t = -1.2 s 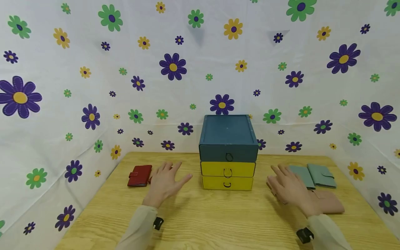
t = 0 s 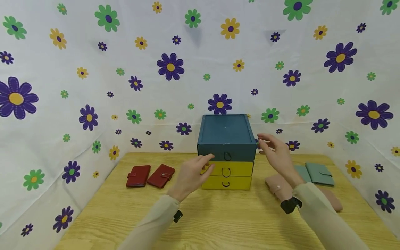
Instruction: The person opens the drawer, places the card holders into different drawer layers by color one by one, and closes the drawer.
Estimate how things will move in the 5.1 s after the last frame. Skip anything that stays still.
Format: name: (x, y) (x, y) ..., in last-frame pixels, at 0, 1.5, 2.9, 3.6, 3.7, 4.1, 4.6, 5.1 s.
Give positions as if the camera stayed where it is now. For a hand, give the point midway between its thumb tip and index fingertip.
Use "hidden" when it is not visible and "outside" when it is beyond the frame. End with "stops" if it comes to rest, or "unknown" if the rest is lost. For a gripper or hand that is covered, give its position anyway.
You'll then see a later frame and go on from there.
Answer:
blue drawer with loop handle: (227, 152) (227, 152) (229, 168) (230, 175) stops
left hand: (208, 160) (220, 162) (222, 183) (222, 192) (222, 192) (220, 188) (203, 185) (188, 183)
right hand: (248, 137) (240, 132) stops

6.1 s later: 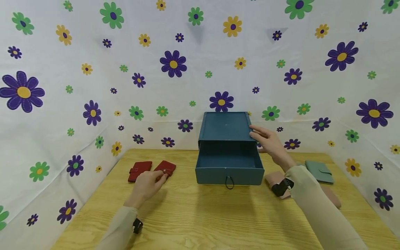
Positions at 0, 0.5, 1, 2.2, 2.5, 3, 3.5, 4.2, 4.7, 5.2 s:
red card holder: (140, 170) (140, 170) (142, 171) (139, 172) (138, 172) (138, 171) (138, 164) (153, 148) (167, 144) (178, 142)
left hand: (161, 176) (151, 172) (140, 169) (138, 171) (136, 171) (135, 172) (135, 164) (150, 147) (163, 143) (173, 143)

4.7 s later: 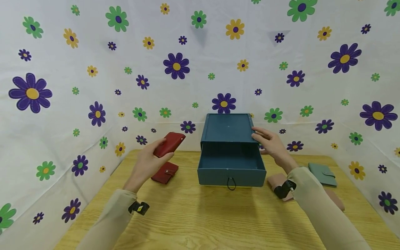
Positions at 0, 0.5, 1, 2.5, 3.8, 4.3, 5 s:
red card holder: (169, 144) (181, 142) (196, 144) (225, 158) (219, 163) stops
left hand: (166, 144) (176, 144) (190, 146) (215, 155) (190, 148) (175, 158) (162, 170)

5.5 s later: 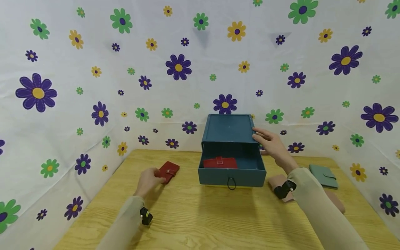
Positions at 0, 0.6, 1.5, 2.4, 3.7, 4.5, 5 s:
red card holder with silver snap: (167, 172) (167, 172) (167, 171) (169, 158) (184, 141) (208, 143) (222, 150)
left hand: (160, 173) (162, 175) (160, 175) (163, 161) (175, 145) (195, 146) (206, 150)

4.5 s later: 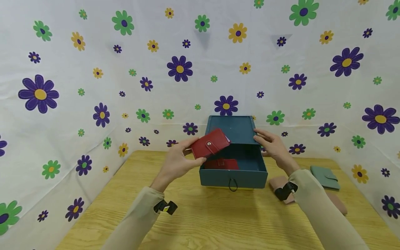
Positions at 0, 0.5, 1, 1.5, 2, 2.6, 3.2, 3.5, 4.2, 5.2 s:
red card holder with silver snap: (210, 144) (223, 151) (231, 159) stops
left hand: (196, 147) (208, 151) (214, 152) (205, 154) (203, 158) (202, 164) (202, 168) (201, 169) (205, 171) (228, 179)

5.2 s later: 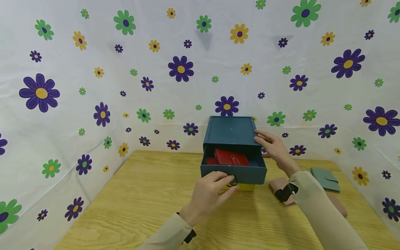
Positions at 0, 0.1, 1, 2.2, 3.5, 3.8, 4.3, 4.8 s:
blue drawer with loop handle: (234, 170) (233, 169) (232, 158) (232, 152) stops
left hand: (228, 180) (228, 179) (227, 165) (227, 156) (222, 155) (218, 152) (209, 144) (206, 139)

